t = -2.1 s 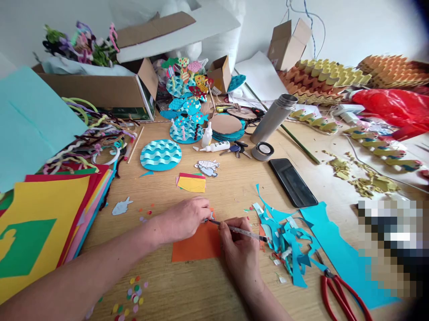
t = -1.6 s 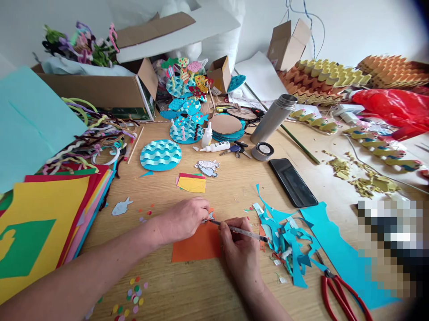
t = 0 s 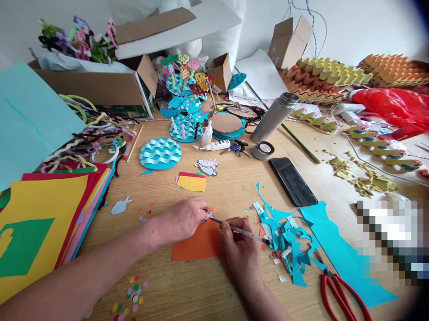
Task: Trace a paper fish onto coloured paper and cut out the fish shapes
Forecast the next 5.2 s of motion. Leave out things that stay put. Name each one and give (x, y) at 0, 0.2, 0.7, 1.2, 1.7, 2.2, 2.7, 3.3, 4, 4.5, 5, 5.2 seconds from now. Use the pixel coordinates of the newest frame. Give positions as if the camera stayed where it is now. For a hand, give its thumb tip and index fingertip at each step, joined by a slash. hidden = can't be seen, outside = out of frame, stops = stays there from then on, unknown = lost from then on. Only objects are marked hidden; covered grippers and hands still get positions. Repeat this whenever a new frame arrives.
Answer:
clear pen with black tip: (239, 230) (238, 230) (240, 231) (238, 230) (239, 230) (242, 231) (240, 230) (242, 230) (232, 233) (226, 230) stops
left hand: (206, 217)/(209, 226) (205, 217)/(208, 227) (205, 218)/(209, 227) (204, 217)/(207, 227) (200, 217)/(208, 225) (208, 218)/(210, 226) (208, 216)/(210, 224) (208, 217)/(211, 225) (200, 217)/(209, 225) (202, 227)/(210, 227) (208, 242)/(210, 225) (206, 247)/(208, 227)
right hand: (223, 222)/(225, 230) (222, 223)/(224, 229) (223, 222)/(226, 230) (223, 222)/(225, 230) (225, 222)/(226, 230) (229, 222)/(229, 230) (225, 223)/(226, 230) (230, 220)/(231, 230) (226, 222)/(219, 217) (223, 225)/(216, 222) stops

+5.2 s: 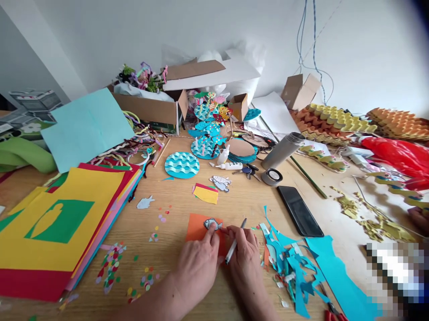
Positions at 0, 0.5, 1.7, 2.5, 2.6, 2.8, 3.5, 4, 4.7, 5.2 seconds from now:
clear pen with black tip: (235, 242) (247, 221) (222, 203) (224, 215) stops
left hand: (215, 253)/(217, 236) (218, 261)/(216, 241) (219, 259)/(217, 233) (218, 262)/(216, 249) (217, 260)/(217, 246) (218, 260)/(217, 250) (219, 261)/(216, 250) stops
right hand: (230, 236)/(224, 233) (238, 215)/(229, 209) (207, 206)/(212, 219) (208, 213)/(209, 224) (207, 215)/(208, 224) stops

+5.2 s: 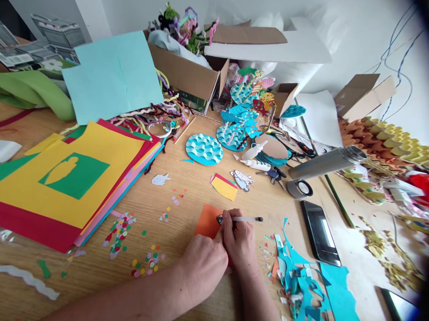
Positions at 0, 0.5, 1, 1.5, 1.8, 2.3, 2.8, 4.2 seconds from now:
clear pen with black tip: (242, 218) (243, 220) (242, 219) (242, 219) (242, 219) (243, 219) (284, 232) (271, 221)
left hand: (224, 258)/(221, 248) (223, 259)/(221, 248) (224, 260)/(221, 251) (224, 261)/(219, 252) (224, 260)/(221, 248) (223, 260)/(221, 248) (225, 268)/(214, 251) (230, 268)/(222, 253)
right hand: (224, 214)/(223, 222) (226, 214)/(224, 222) (225, 214)/(222, 222) (225, 214)/(223, 225) (225, 215)/(224, 226) (229, 217)/(228, 230) (276, 217)/(264, 211) (264, 212)/(257, 208)

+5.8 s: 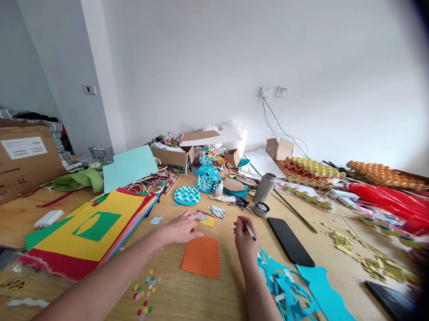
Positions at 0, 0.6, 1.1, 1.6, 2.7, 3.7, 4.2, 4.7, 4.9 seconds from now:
orange paper sheet: (201, 256) (201, 256) (201, 256) (201, 256) (203, 253) (197, 233) (191, 238) (194, 248) (195, 250)
clear pen with black tip: (249, 230) (253, 230) (249, 231) (234, 231) (226, 238) stops
white paper fish template: (200, 217) (220, 209) (221, 210) (218, 209) (218, 209) hidden hidden hidden hidden
red-handled scissors: outside outside outside outside outside outside outside (307, 310) (247, 246)
left hand: (204, 235)/(194, 240) (224, 215)/(218, 219) (224, 210)/(219, 215) (208, 225)/(210, 220) (194, 250)/(199, 237) (199, 231)/(197, 226) (191, 234)/(190, 230) (191, 240)/(196, 238) (189, 244)/(195, 240)
right hand: (239, 218)/(238, 219) (242, 218)/(241, 221) (240, 219)/(238, 221) (237, 232)/(227, 224) (235, 239)/(223, 228) (212, 224)/(209, 223) outside (292, 298)/(283, 282) (240, 238)/(238, 241)

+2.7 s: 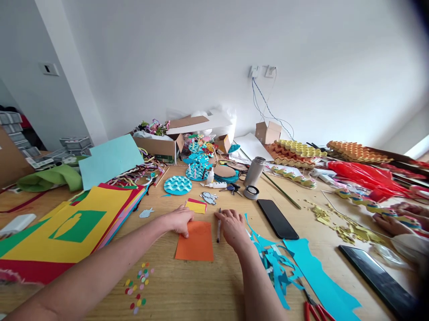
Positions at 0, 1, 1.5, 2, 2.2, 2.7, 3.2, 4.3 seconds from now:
orange paper sheet: (196, 241) (188, 223) (182, 228) (185, 238) (185, 241) (182, 230) (185, 235) (183, 225)
red-handled scissors: (313, 307) (313, 307) (316, 317) (289, 282) (233, 231) (207, 226) stops
left hand: (186, 239)/(191, 226) (188, 222)/(187, 216) (180, 225)/(180, 221) (180, 233)/(187, 229) (178, 236)/(185, 231) (174, 221)/(184, 220) (170, 220)/(187, 223) (182, 233)/(187, 235)
right hand: (226, 224)/(215, 215) (202, 213)/(199, 213) outside (280, 275)/(272, 260) (230, 225)/(228, 227) (201, 222)/(209, 214) (202, 224)/(211, 214) (204, 223)/(210, 223)

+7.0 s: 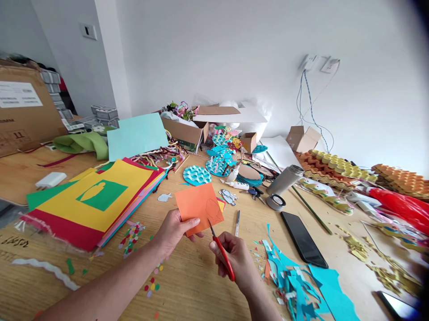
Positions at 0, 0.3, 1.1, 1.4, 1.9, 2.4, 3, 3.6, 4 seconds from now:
orange paper sheet: (199, 209) (201, 210) (202, 212) (202, 212) (203, 214) (204, 214) stops
left hand: (203, 219)/(203, 217) (204, 222)/(205, 219) (205, 223)/(206, 220) (205, 224)/(206, 220) (206, 225)/(208, 218) (203, 217)/(204, 220) (205, 218)/(205, 224) stops

